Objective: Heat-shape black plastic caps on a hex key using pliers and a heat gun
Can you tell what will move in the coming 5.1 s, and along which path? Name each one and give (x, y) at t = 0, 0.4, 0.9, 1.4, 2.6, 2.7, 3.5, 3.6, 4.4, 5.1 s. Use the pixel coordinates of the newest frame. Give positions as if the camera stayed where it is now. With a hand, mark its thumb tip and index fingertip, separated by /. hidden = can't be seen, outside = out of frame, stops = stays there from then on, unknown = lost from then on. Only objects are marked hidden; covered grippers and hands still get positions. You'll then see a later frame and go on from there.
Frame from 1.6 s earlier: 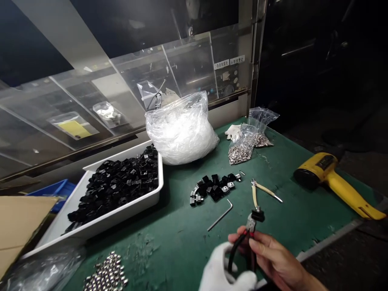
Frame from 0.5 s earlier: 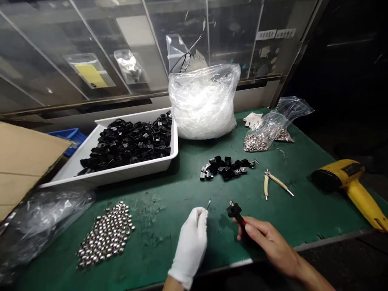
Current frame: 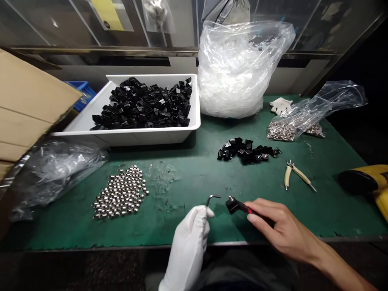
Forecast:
red-and-black handled pliers: (250, 211) (254, 220) (247, 215) (256, 231) (262, 258) (264, 260) (267, 282) (266, 280) (259, 265) (271, 248)
L-shaped hex key: (208, 205) (210, 216) (215, 221) (215, 223) (226, 241) (228, 241) (237, 254) (236, 253) (235, 243) (234, 237)
black plastic cap: (232, 205) (232, 220) (228, 217) (227, 221) (238, 235) (240, 235) (253, 248) (252, 246) (246, 234) (248, 232)
small metal insert: (230, 198) (229, 215) (223, 214) (221, 217) (233, 236) (235, 235) (246, 247) (246, 245) (240, 234) (241, 230)
left hand: (205, 210)/(210, 220) (206, 222)/(212, 236) (214, 225)/(217, 239) (212, 227)/(214, 242) (219, 242)/(218, 262) (220, 243)/(221, 264) (229, 262)/(239, 288) (229, 260)/(238, 286) (228, 251)/(236, 275) (229, 237)/(228, 251)
right hand: (250, 218)/(242, 215) (256, 229)/(244, 213) (251, 225)/(242, 207) (261, 234)/(252, 238) (265, 276)/(267, 287) (265, 285)/(268, 289) outside outside outside/(256, 288) (283, 259)/(280, 260)

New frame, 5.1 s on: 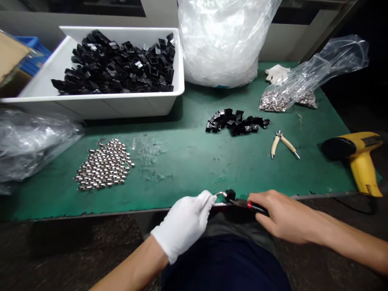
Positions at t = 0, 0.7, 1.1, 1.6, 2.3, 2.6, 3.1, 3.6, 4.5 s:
red-and-black handled pliers: (250, 206) (235, 196) (230, 195) (168, 102) (196, 133) (218, 156) (217, 162) (229, 162) (239, 140)
L-shaped hex key: (214, 197) (200, 190) (187, 188) (164, 191) (145, 182) (120, 183) (111, 190) (135, 180) (170, 164)
black plastic cap: (230, 196) (218, 184) (213, 183) (132, 70) hidden hidden hidden hidden hidden
small metal insert: (224, 194) (210, 184) (196, 180) (174, 182) (153, 173) (126, 172) hidden hidden hidden
left hand: (212, 199)/(211, 211) (197, 191)/(201, 206) (185, 190)/(191, 205) (158, 193)/(171, 207) (143, 186)/(153, 196) (118, 188)/(132, 189) (108, 196)/(122, 197) (121, 186)/(132, 187) (169, 169)/(168, 167)
right hand: (259, 214)/(257, 215) (240, 204)/(239, 209) (236, 203)/(232, 207) (170, 112)/(166, 119) (198, 139)/(193, 125) (220, 161)/(215, 149) (220, 168)/(216, 154) (234, 167)/(227, 155) (238, 145)/(245, 141)

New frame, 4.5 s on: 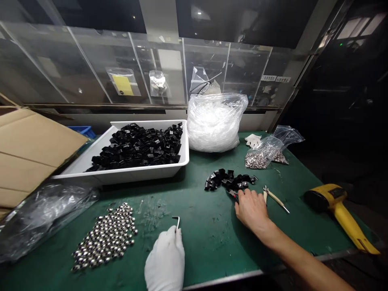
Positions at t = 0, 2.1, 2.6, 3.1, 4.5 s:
red-and-black handled pliers: (237, 196) (205, 246) (203, 240) stops
L-shaped hex key: (178, 226) (178, 236) stops
black plastic cap: hidden (212, 222) (207, 218) (204, 219) (203, 222)
yellow heat gun: (330, 200) (330, 200) hidden hidden (281, 222)
left hand: (177, 232)/(174, 231) (215, 246)/(216, 248) (207, 244)/(216, 246) (195, 243)/(213, 243) (196, 233)/(217, 247)

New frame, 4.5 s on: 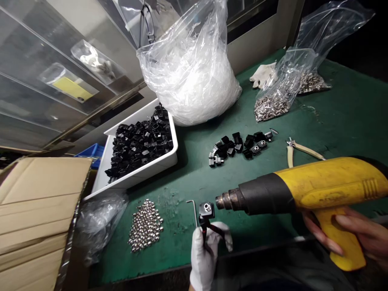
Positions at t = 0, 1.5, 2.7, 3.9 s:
black plastic cap: (207, 210) (211, 208) (210, 208) (213, 205)
right hand: (335, 216)/(311, 226) (335, 217)/(313, 222) (335, 215)/(311, 218) (333, 214)/(307, 215)

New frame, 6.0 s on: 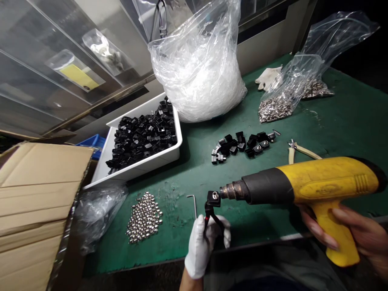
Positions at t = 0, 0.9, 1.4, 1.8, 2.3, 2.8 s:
red-and-black handled pliers: (210, 217) (210, 209) (218, 213) stops
black plastic cap: (214, 198) (205, 186) (212, 189) (215, 192) stops
left hand: (203, 214)/(229, 227) (202, 214)/(224, 210) (213, 220)/(226, 211) (222, 221)/(221, 209) (218, 222)/(214, 210) (218, 219)/(216, 209)
right hand: (329, 210)/(304, 212) (328, 210)/(304, 211) (331, 209)/(303, 208) (328, 208)/(302, 209) (330, 210)/(311, 222) (328, 209)/(307, 217)

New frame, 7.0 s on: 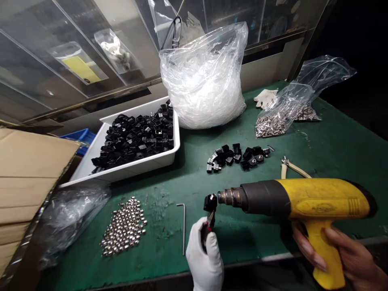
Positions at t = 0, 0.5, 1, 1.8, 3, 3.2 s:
red-and-black handled pliers: (209, 226) (200, 227) (200, 228) (203, 229) (200, 234) (201, 235)
black plastic cap: (210, 202) (201, 202) (203, 201) (204, 210) (203, 219) (203, 219)
left hand: (209, 233)/(206, 220) (192, 228)/(220, 235) (202, 235)/(197, 223) (208, 232)/(195, 227) (205, 228)/(198, 237) (205, 228)/(199, 237)
right hand: (323, 228)/(297, 230) (322, 230)/(297, 235) (321, 229)/(297, 236) (320, 229)/(300, 242) (324, 235)/(298, 235) (325, 235)/(299, 234)

